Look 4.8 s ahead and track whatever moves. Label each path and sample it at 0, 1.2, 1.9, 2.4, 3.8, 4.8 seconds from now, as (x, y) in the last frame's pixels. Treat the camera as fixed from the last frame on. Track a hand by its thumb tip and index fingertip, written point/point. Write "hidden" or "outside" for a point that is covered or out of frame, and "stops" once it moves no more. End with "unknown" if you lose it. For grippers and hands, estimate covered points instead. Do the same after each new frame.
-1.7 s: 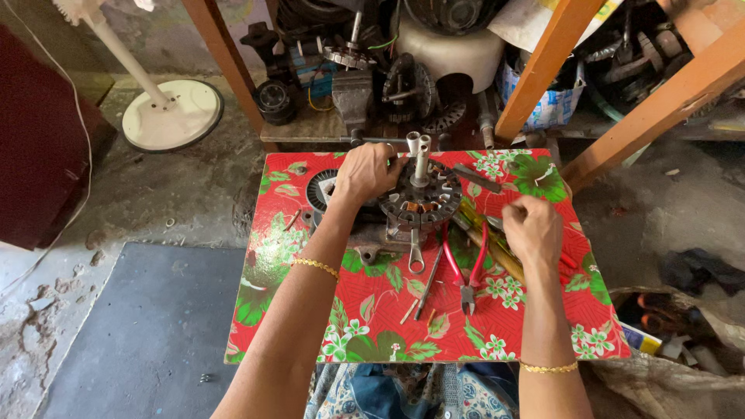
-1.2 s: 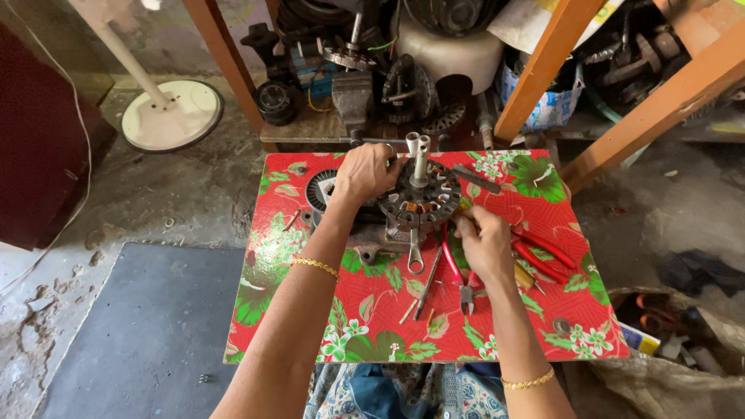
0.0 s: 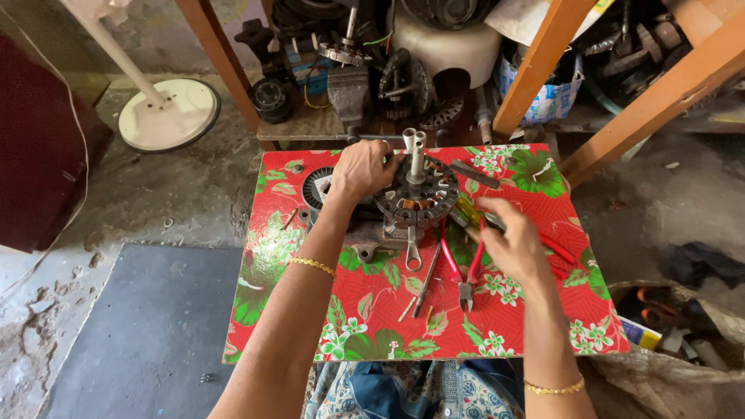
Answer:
spool of copper wire: (320, 192) (320, 192) (320, 192) (320, 192) (320, 192) (380, 217)
left hand: (402, 155)/(389, 157) (402, 156)/(388, 160) (397, 156)/(385, 160) (394, 156)/(388, 156) (375, 162)/(353, 140) (359, 233)/(346, 184)
right hand: (487, 229)/(486, 203) (491, 223)/(494, 193) (464, 193)/(461, 199) (482, 233)/(484, 227) (494, 221)/(511, 204) (387, 262)/(378, 267)

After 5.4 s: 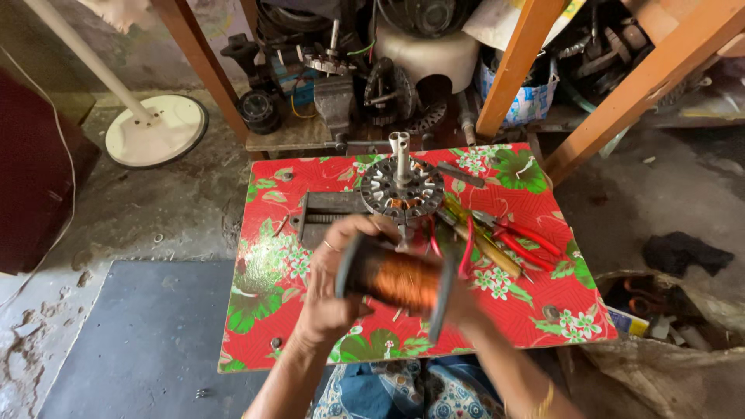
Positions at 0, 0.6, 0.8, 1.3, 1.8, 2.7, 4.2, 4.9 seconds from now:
spool of copper wire: (398, 279) (391, 239) (396, 247) (373, 221) (390, 266) (308, 222) (304, 207) (304, 207)
left hand: (375, 304)/(375, 227) (371, 262)/(381, 208) (365, 264)/(373, 203) (362, 249)/(338, 188) (374, 284)/(387, 240) (312, 217)/(324, 181) (377, 168)/(372, 163) (378, 168)/(369, 160)
right hand: (393, 264)/(396, 261) (431, 255)/(417, 253) (407, 249)/(404, 222) (391, 292)/(392, 284) (426, 263)/(421, 264) (435, 245)/(440, 243) (441, 231)/(438, 219) (450, 202)/(446, 205)

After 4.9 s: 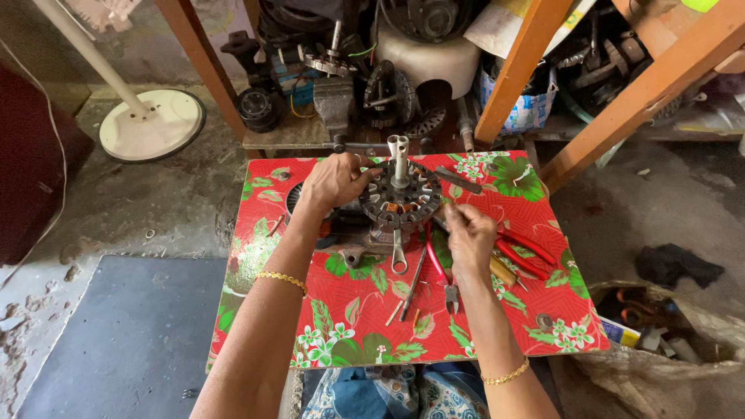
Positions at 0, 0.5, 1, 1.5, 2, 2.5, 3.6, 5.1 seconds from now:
right hand: (449, 209)/(445, 212) (435, 253)/(431, 259) (425, 232)/(427, 232) (451, 198)/(450, 207) (450, 254)/(451, 258) (427, 229)/(423, 228) (465, 212)/(471, 199) (426, 231)/(421, 227)

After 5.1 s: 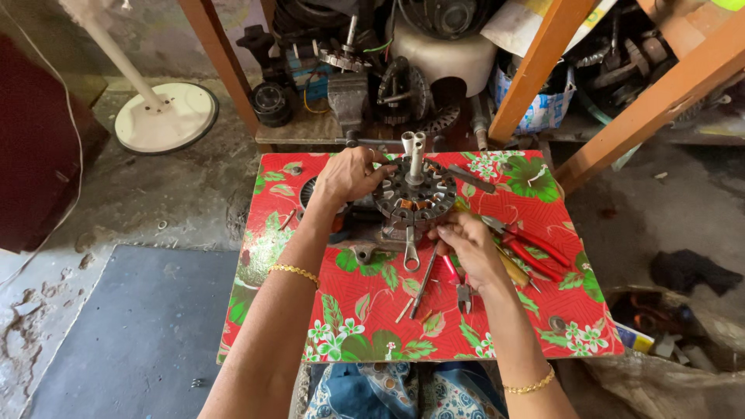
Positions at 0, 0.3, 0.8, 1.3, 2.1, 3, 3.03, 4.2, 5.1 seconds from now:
right hand: (441, 228)/(436, 223) (462, 213)/(458, 215) (468, 205)/(461, 206) (475, 241)/(468, 243) (440, 227)/(435, 225) (469, 256)/(463, 261) (476, 253)/(470, 258) (454, 250)/(451, 255) (442, 229)/(437, 233)

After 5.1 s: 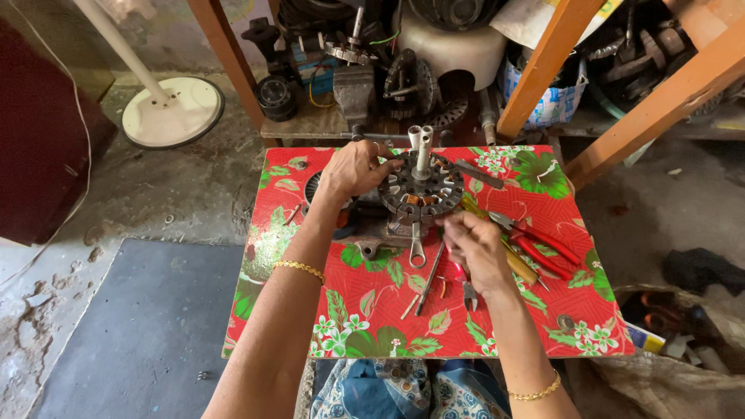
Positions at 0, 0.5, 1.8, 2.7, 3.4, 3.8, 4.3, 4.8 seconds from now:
right hand: (448, 227)/(443, 231) (450, 248)/(442, 253) (462, 246)/(456, 251) (460, 218)/(457, 220) (470, 259)/(471, 258) (465, 213)/(469, 196) (484, 191)/(478, 198) (516, 228)/(510, 225)

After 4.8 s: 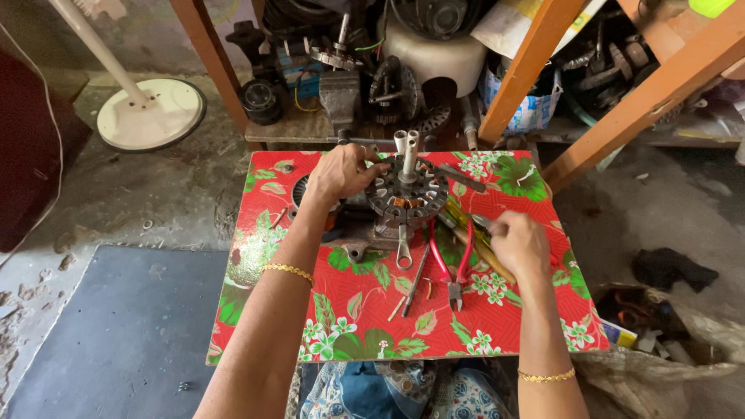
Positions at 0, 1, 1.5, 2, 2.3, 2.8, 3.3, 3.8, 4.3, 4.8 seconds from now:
right hand: (499, 229)/(493, 226) (460, 208)/(456, 216) (485, 236)/(484, 235) (447, 220)/(443, 231) (457, 217)/(450, 218) (471, 219)/(481, 193) (456, 215)/(452, 220) (460, 250)/(459, 250) (431, 223)/(432, 213) (461, 208)/(455, 215)

